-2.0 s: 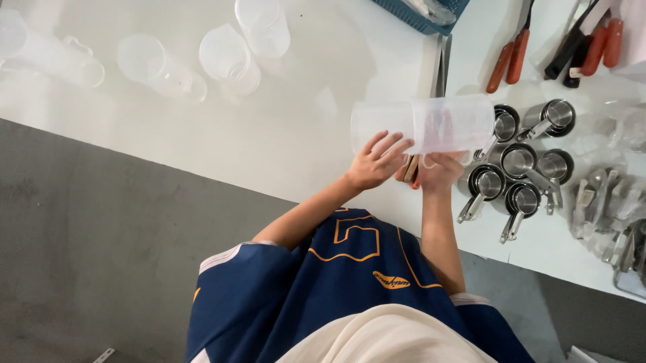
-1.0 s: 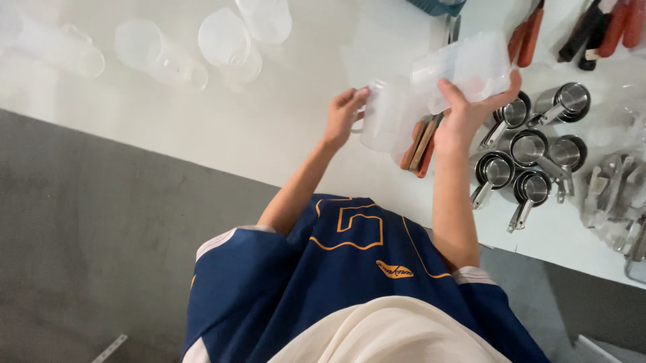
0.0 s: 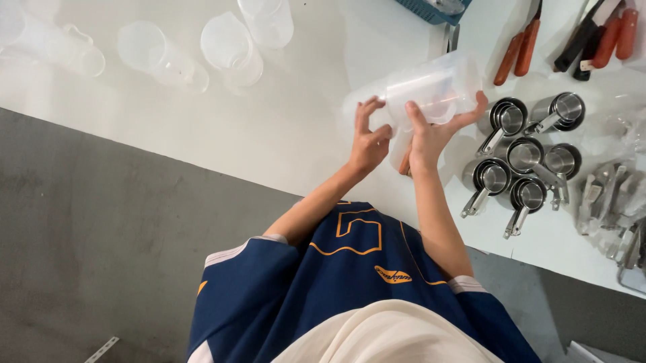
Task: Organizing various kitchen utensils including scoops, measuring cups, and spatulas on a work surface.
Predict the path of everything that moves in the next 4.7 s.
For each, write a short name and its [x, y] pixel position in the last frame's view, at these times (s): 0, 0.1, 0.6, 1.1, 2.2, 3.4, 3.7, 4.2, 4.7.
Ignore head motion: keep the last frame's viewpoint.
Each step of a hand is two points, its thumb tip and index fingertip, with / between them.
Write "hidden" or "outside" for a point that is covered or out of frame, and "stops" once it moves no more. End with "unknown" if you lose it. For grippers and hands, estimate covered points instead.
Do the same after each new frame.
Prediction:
translucent plastic measuring jug: [369, 113] [374, 114] [377, 112] [375, 111] [374, 109] [384, 112] stops
stack of large translucent measuring jugs: [434, 91] [434, 92] [401, 95] [401, 91] [398, 90] [408, 89] stops
frosted plastic measuring jug: [266, 19] [266, 19] [266, 19] [266, 19] [266, 19] [274, 14] [312, 38] [325, 50] [319, 74]
left hand: [384, 132]/[387, 135] [386, 136]/[389, 139] [385, 140]/[380, 123] [382, 135]/[381, 126] [385, 131]/[372, 130] [299, 47]/[285, 43] [297, 47]/[298, 59] [300, 66]/[305, 52] [312, 91]/[302, 99]
right hand: [412, 105]/[481, 91] [409, 107]/[478, 90] [366, 116]/[418, 99] [377, 119]/[422, 93] [382, 100]/[401, 62] [469, 171]/[459, 179] [441, 182]/[443, 176] [439, 175]/[438, 171] [434, 166]/[429, 156]

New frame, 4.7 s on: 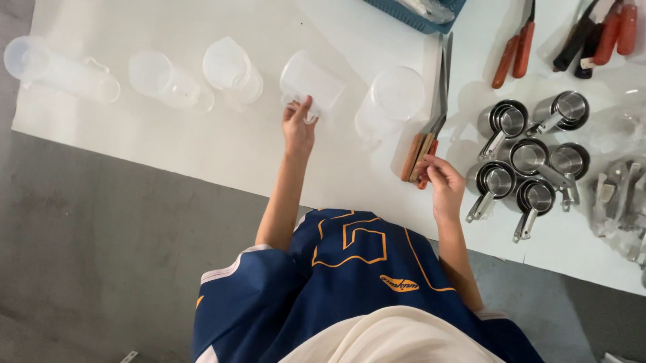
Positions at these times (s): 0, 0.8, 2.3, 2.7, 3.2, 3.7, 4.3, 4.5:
frosted plastic measuring jug: [311, 85] [289, 106] [337, 114] stops
translucent spouted measuring jug: [232, 71] [232, 71] [232, 71] [232, 71] [232, 71] [293, 81] [270, 87] [266, 90]
left hand: [307, 101]/[297, 110] [267, 131]/[293, 114] [326, 156]/[311, 144] [322, 147]/[309, 135] [245, 96]/[219, 97] [292, 114]/[288, 124] [272, 113]/[269, 113] [264, 118]/[262, 120]
right hand: [431, 167]/[426, 157] [468, 154]/[407, 136] [459, 124]/[399, 103] [409, 140]/[349, 134] [385, 157]/[386, 122] [385, 163]/[371, 142] [388, 164]/[379, 150] [387, 164]/[378, 150]

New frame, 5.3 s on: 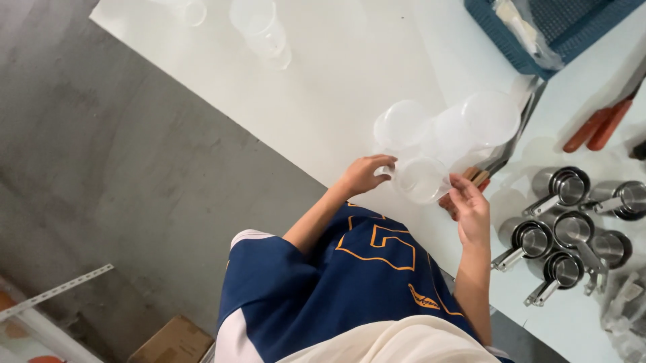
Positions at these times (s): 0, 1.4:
small translucent measuring jug: [260, 27] [351, 104]
left hand: [390, 182]/[392, 172] [356, 133]/[335, 92]
right hand: [453, 190]/[453, 176] [441, 161]/[453, 162]

